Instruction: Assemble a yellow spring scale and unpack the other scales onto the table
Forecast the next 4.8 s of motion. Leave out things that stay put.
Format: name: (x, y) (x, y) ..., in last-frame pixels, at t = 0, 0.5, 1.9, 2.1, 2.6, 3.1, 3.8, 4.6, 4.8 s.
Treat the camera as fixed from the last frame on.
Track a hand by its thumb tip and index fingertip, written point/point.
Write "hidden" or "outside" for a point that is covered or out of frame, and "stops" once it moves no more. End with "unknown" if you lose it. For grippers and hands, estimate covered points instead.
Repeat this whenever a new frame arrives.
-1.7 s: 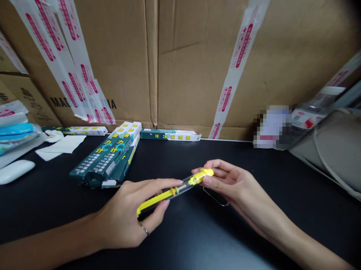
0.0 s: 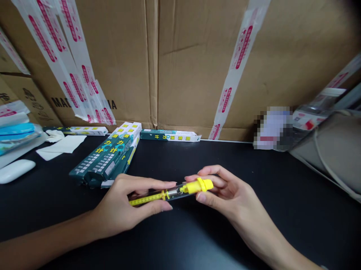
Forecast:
yellow spring scale with clear tube: (168, 195) (165, 189) (165, 187) stops
left hand: (166, 203)/(175, 185) (167, 196)/(170, 186) (166, 194)/(169, 184) (166, 194)/(168, 184) (163, 192)/(168, 182) stops
right hand: (194, 192)/(199, 177) (205, 177)/(200, 171) (197, 181)/(194, 168) (199, 181)/(195, 172) (198, 179)/(195, 166) (197, 177)/(196, 163) (196, 177)/(194, 168) (196, 175)/(196, 162) (195, 175)/(194, 167)

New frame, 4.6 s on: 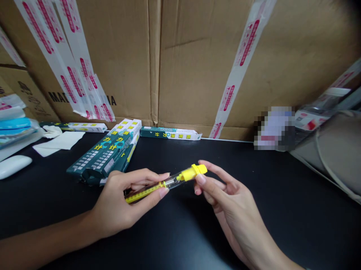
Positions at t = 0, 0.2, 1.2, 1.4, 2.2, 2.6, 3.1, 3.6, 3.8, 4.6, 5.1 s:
yellow spring scale with clear tube: (165, 184) (164, 184) (165, 183) (167, 184) (167, 191) (167, 188) (167, 186) (166, 188) (165, 192) (167, 192) (164, 188)
left hand: (166, 191)/(168, 181) (165, 190)/(169, 181) (166, 189)/(171, 180) (166, 189)/(172, 179) (167, 194)/(175, 183) (168, 192)/(174, 182) (167, 187)/(174, 178) (168, 192)/(174, 180) (170, 194)/(176, 183) (168, 192)/(176, 183) (173, 198)/(171, 182)
right hand: (197, 174)/(197, 161) (197, 174)/(195, 165) (199, 174)/(196, 163) (201, 176)/(198, 163) (195, 184)/(195, 175) (197, 182)/(195, 172) (200, 178)/(193, 166) (198, 180)/(192, 172) (198, 182)/(191, 176) (199, 186)/(193, 175) (210, 166)/(204, 160)

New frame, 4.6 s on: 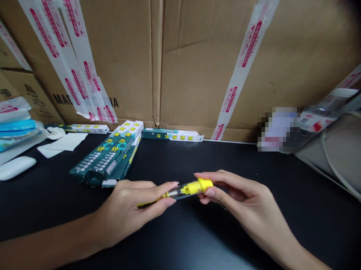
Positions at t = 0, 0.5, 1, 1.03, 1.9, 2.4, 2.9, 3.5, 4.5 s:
yellow spring scale with clear tube: (169, 194) (166, 191) (161, 185) (161, 185) (158, 188) (157, 190) (159, 190) (156, 190) (151, 196)
U-shaped metal wire handle: (220, 202) (220, 202) (219, 198) (220, 199) (214, 184) (199, 196) (197, 195) (195, 195) (190, 196)
left hand: (170, 195)/(178, 185) (175, 201)/(173, 184) (164, 187)/(171, 184) (163, 187)/(170, 185) (168, 192)/(172, 190) (177, 196)/(174, 190) (179, 197)/(175, 194) (180, 195)/(171, 191) (177, 195)/(172, 194)
right hand: (201, 189)/(196, 178) (212, 168)/(207, 162) (214, 190)/(216, 191) (215, 189)/(216, 192) (207, 175)/(199, 177) (201, 188)/(186, 184) (204, 196)/(185, 184) (203, 195)/(185, 182) (194, 200)/(185, 191)

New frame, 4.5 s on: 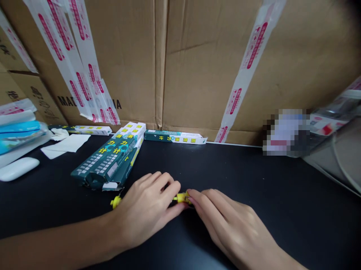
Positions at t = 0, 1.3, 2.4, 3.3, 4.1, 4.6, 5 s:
yellow spring scale with clear tube: (154, 200) (157, 205) (164, 195) (167, 195) (163, 198) (162, 200) (162, 201)
U-shaped metal wire handle: (195, 202) (201, 201) (206, 194) (209, 200) (206, 195) (203, 197) (203, 198)
left hand: (180, 200)/(175, 198) (186, 202)/(182, 205) (188, 202)/(185, 191) (185, 197)/(185, 199) (188, 196)/(184, 196) (178, 193)/(184, 197) (181, 196)/(185, 199)
right hand: (199, 206)/(189, 195) (199, 194)/(209, 221) (200, 176)/(206, 200) (197, 183)/(222, 200) (205, 190)/(202, 192) (210, 195)/(195, 195) (211, 196)/(196, 197)

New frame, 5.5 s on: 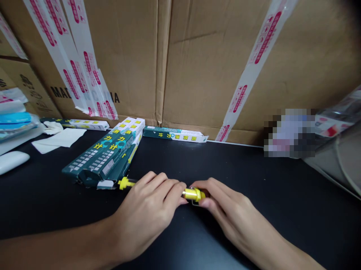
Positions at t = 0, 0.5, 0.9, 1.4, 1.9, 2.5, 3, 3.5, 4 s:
yellow spring scale with clear tube: (164, 190) (165, 192) (163, 199) (163, 201) (164, 193) (164, 192) (163, 187) (163, 188) (172, 181)
U-shaped metal wire handle: (201, 197) (204, 199) (202, 196) (202, 195) (203, 193) (203, 194) (202, 191) (205, 193) (215, 181)
left hand: (186, 197)/(186, 190) (186, 196)/(186, 189) (191, 204)/(186, 198) (191, 205)/(187, 199) (187, 198)/(185, 194) (187, 197)/(187, 191) (181, 192)/(184, 187) (178, 196)/(182, 187) (169, 188)/(169, 179)
right hand: (200, 200)/(192, 196) (195, 206)/(189, 194) (203, 198)/(190, 197) (205, 202)/(187, 199) (197, 200)/(187, 179) (196, 200)/(186, 191) (195, 197)/(189, 183) (193, 197)/(191, 192) (207, 181)/(201, 174)

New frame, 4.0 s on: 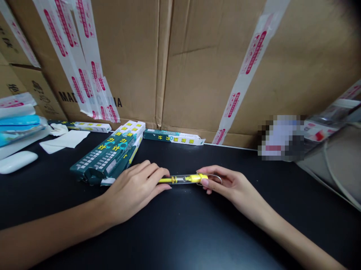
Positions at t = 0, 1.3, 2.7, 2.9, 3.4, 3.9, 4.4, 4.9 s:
yellow spring scale with clear tube: (170, 180) (179, 171) (185, 172) (189, 166) (180, 173) (177, 173) (176, 182) (174, 184)
U-shaped metal wire handle: (209, 180) (217, 174) (219, 172) (221, 173) (209, 185) (205, 188) (208, 185) (207, 185)
left hand: (167, 186)/(167, 178) (143, 167)/(144, 167) (150, 168)/(156, 163) (158, 178)/(167, 166) (186, 194)/(190, 169) (185, 184)/(200, 178) (190, 191)/(196, 182) (191, 191)/(196, 181)
right hand: (201, 180)/(197, 174) (221, 168)/(211, 167) (220, 166)/(213, 163) (222, 167)/(215, 164) (211, 177)/(203, 177) (206, 183)/(201, 183) (212, 184)/(206, 185) (213, 186)/(207, 185)

